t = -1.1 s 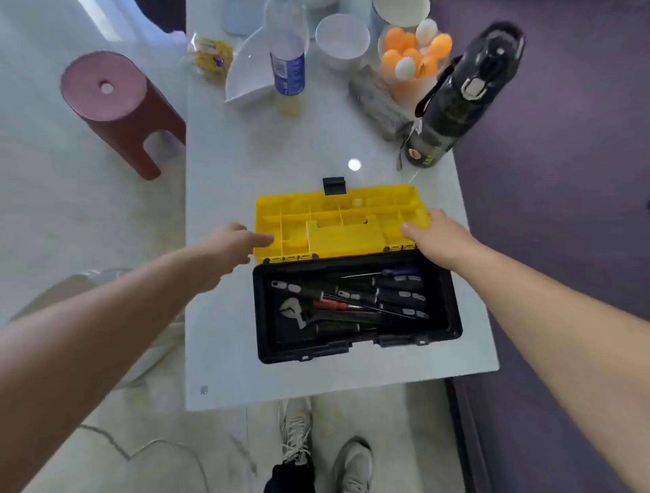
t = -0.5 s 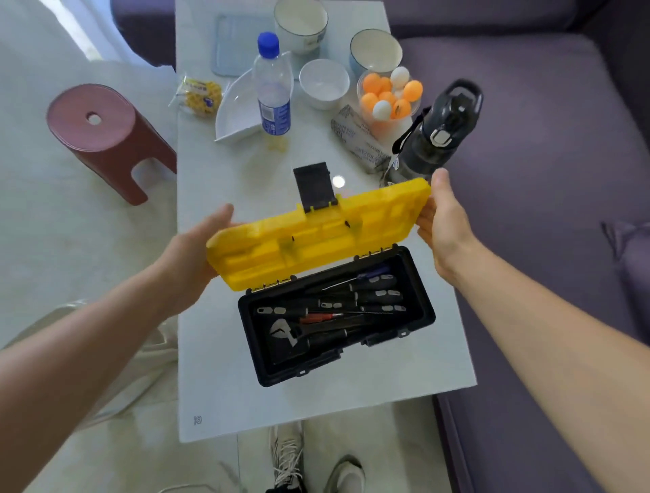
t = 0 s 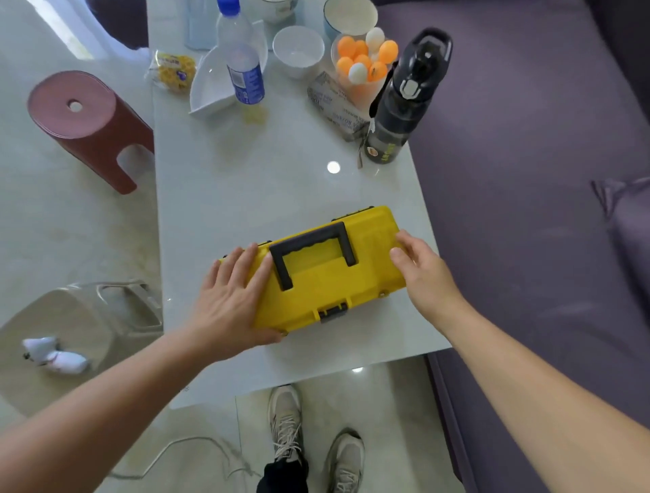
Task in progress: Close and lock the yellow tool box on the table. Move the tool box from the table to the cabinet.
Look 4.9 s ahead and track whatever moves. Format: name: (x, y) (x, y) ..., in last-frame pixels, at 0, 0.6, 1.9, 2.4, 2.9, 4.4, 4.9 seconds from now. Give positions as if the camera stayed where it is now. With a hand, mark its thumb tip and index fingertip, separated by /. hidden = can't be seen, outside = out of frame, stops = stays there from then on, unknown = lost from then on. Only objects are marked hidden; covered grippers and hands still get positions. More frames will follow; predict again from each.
yellow and black tool box: (317, 271) (322, 275) (319, 299) outside hidden hidden hidden
left hand: (284, 337)/(269, 251) (283, 343)/(258, 243) (347, 276)/(347, 283) unknown
right hand: (394, 248)/(394, 231) (340, 292)/(335, 311) (322, 299)/(373, 255) unknown

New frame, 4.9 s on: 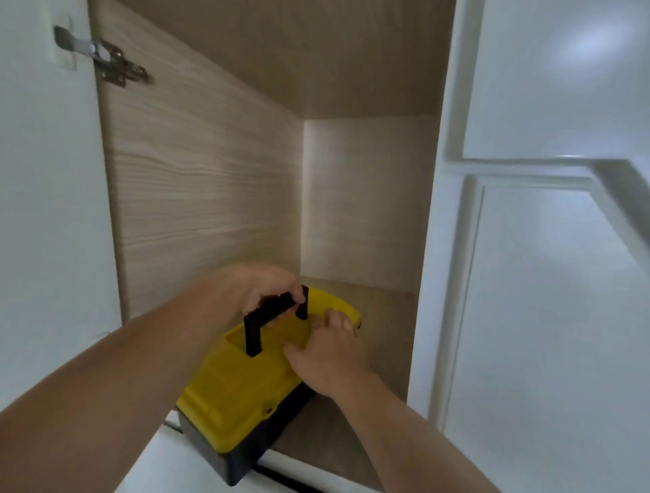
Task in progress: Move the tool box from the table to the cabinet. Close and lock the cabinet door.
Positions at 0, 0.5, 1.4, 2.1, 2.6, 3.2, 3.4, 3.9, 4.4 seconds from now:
yellow and black tool box: (266, 374) (260, 373) (320, 320) hidden hidden hidden hidden hidden hidden
white cabinet door: (46, 224) (46, 224) (46, 224) (46, 224) outside outside outside (225, 268) (258, 221)
left hand: (301, 304)/(295, 312) (241, 325)/(252, 319) (296, 334)/(306, 300) outside unknown
right hand: (286, 338)/(310, 320) (236, 353)/(266, 319) (317, 336)/(319, 303) outside unknown

